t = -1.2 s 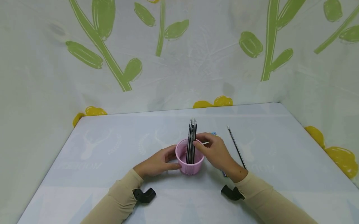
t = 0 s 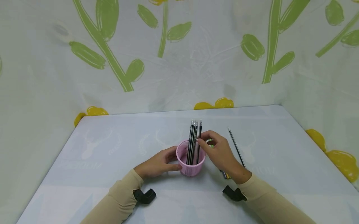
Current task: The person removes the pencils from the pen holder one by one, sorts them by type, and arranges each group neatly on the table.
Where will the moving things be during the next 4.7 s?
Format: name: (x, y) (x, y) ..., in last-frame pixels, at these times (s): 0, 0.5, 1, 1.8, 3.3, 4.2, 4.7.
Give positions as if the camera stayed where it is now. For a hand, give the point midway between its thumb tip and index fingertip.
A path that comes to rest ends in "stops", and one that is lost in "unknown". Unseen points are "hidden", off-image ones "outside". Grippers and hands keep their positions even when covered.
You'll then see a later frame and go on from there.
black striped pencil: (199, 142) (202, 140) (211, 132) (233, 127) (239, 137) (240, 147) (241, 149)
right hand: (197, 140) (200, 137) (210, 128) (233, 120) (235, 130) (235, 140) (235, 142)

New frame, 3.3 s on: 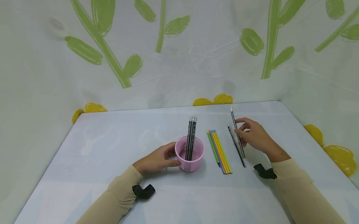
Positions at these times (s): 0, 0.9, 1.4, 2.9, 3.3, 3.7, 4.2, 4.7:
black striped pencil: (238, 133) (238, 142) (239, 144) (239, 143) (239, 146) stops
right hand: (234, 127) (234, 136) (234, 138) (233, 139) (233, 138) (227, 133) (212, 130) (200, 130)

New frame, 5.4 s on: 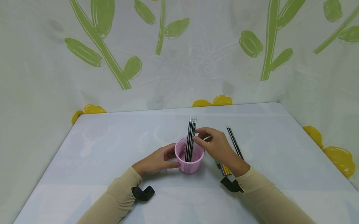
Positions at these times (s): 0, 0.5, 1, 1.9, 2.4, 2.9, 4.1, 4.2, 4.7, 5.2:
black striped pencil: (193, 140) (193, 140) (194, 140) (197, 137) (209, 127) (233, 120) (239, 134) (239, 135) (240, 140) (239, 143)
right hand: (193, 136) (191, 139) (191, 139) (196, 132) (209, 121) (233, 112) (236, 126) (236, 127) (235, 132) (235, 136)

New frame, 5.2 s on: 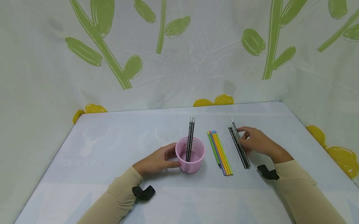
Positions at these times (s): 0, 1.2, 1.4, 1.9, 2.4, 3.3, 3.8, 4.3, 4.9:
right hand: (237, 136) (236, 140) (236, 140) (235, 140) (225, 133) (195, 133) (191, 137) stops

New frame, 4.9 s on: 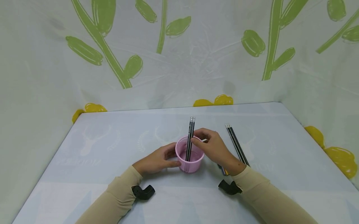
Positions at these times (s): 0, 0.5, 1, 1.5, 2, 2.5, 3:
black striped pencil: (191, 139) (193, 138) (195, 137) (195, 137) (199, 133) (203, 129) (216, 124)
right hand: (190, 138) (191, 137) (192, 137) (194, 136) (197, 131) (204, 125) (217, 117)

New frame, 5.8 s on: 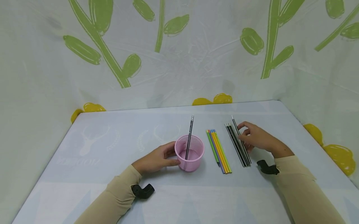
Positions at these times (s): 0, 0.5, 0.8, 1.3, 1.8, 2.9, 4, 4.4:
right hand: (236, 133) (236, 137) (236, 137) (236, 137) (236, 136) (203, 132) (189, 135) (188, 136)

